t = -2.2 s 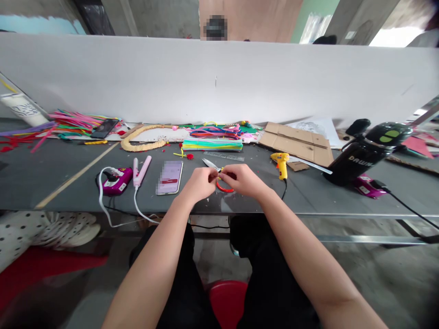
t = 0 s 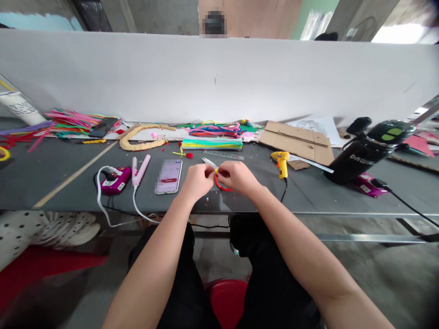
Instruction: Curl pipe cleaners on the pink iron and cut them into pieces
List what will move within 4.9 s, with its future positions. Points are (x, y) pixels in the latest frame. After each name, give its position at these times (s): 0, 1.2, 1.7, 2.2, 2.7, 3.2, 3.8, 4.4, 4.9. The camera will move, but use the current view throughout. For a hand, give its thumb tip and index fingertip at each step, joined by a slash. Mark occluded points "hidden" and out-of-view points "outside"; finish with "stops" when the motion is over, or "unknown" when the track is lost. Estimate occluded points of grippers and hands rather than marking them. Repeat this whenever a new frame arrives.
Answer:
left hand: (216, 174)/(217, 175) (216, 166)/(216, 165) (215, 169)/(216, 169) (216, 178)/(217, 181) (218, 176)/(222, 179) (222, 176)/(223, 174) (217, 168)/(216, 174) stops
right hand: (219, 176)/(222, 179) (219, 167)/(216, 169) (219, 171)/(219, 177) (218, 174)/(216, 172) (222, 174)/(226, 175) (223, 173)/(223, 170) (219, 170)/(213, 166) (218, 170)/(217, 171) (221, 168)/(218, 166)

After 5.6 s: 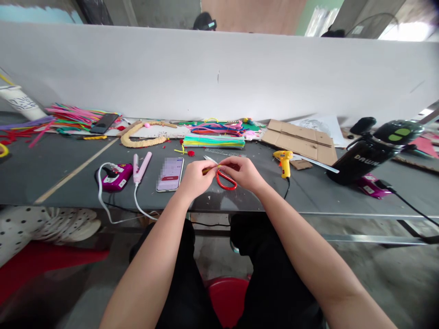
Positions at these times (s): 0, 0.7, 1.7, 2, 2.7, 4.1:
yellow pipe cleaner: (215, 167) (214, 167) (225, 164) (231, 166) (241, 167) (227, 167)
left hand: (219, 169)/(220, 174) (217, 170)/(219, 174) (221, 177)/(224, 185) (229, 177)/(228, 187) (238, 185)/(233, 195) (227, 179)/(223, 191)
right hand: (220, 168)/(218, 168) (219, 167)/(217, 168) (228, 150)/(229, 151) (235, 148)/(235, 151) (240, 146)/(241, 150) (227, 155)/(228, 157)

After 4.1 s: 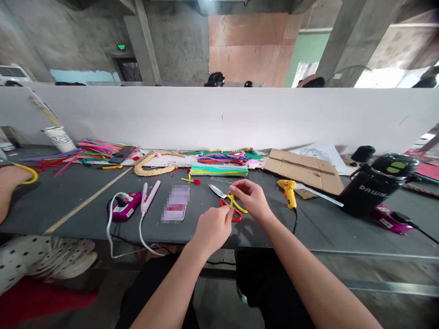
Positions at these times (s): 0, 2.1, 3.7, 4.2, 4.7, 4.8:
yellow pipe cleaner: (232, 198) (235, 193) (233, 195) (234, 196) (230, 190) (227, 186)

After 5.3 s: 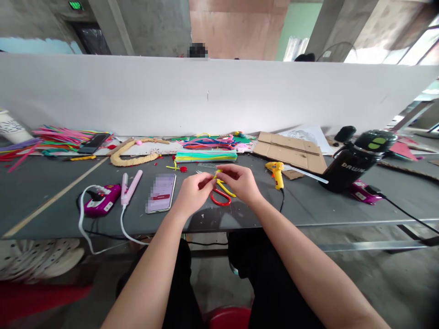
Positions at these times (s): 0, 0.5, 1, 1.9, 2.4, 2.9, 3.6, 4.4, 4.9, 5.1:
yellow pipe cleaner: (215, 175) (218, 178) (216, 180) (213, 179) (216, 179) (211, 178) (209, 174) (191, 160) (185, 155) (187, 155)
left hand: (217, 181)/(218, 184) (216, 180)/(215, 188) (215, 181)/(216, 189) (213, 181)/(214, 189) (212, 181)/(214, 185) (208, 178)/(210, 179) (200, 176)/(198, 180) (184, 165)/(182, 169) (182, 165)/(179, 166) (183, 165)/(179, 167)
right hand: (218, 174)/(216, 169) (223, 175)/(218, 175) (221, 176)/(217, 177) (219, 175)/(217, 178) (220, 171)/(219, 178) (217, 176)/(218, 176) (221, 171)/(221, 172) (224, 196)/(224, 191) (209, 192)/(222, 191) (207, 191)/(221, 191)

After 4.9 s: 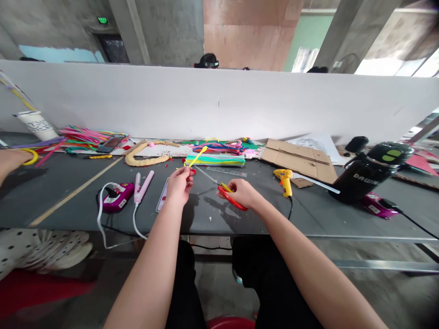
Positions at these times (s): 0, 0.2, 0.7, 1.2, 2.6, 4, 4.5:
yellow pipe cleaner: (197, 158) (199, 158) (203, 160) (203, 159) (197, 163) (228, 181) (225, 183)
left hand: (193, 167)/(190, 169) (194, 167)/(191, 169) (199, 168)/(195, 169) (199, 168)/(196, 169) (181, 160)/(200, 160) (230, 188)/(231, 186) (226, 185)/(225, 191)
right hand: (218, 195)/(230, 195) (216, 194)/(230, 195) (217, 193)/(230, 196) (218, 193)/(232, 196) (219, 202)/(235, 205) (227, 174)/(228, 179) (226, 180)/(227, 181)

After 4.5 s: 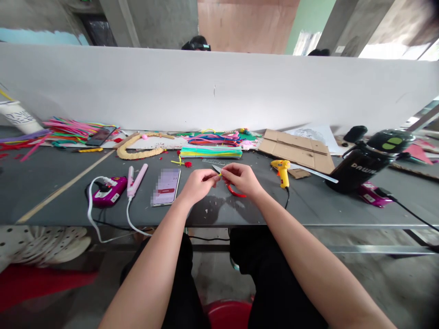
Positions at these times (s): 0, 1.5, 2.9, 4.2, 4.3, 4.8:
left hand: (222, 177)/(220, 183) (218, 177)/(217, 184) (217, 176)/(215, 184) (216, 174)/(214, 183) stops

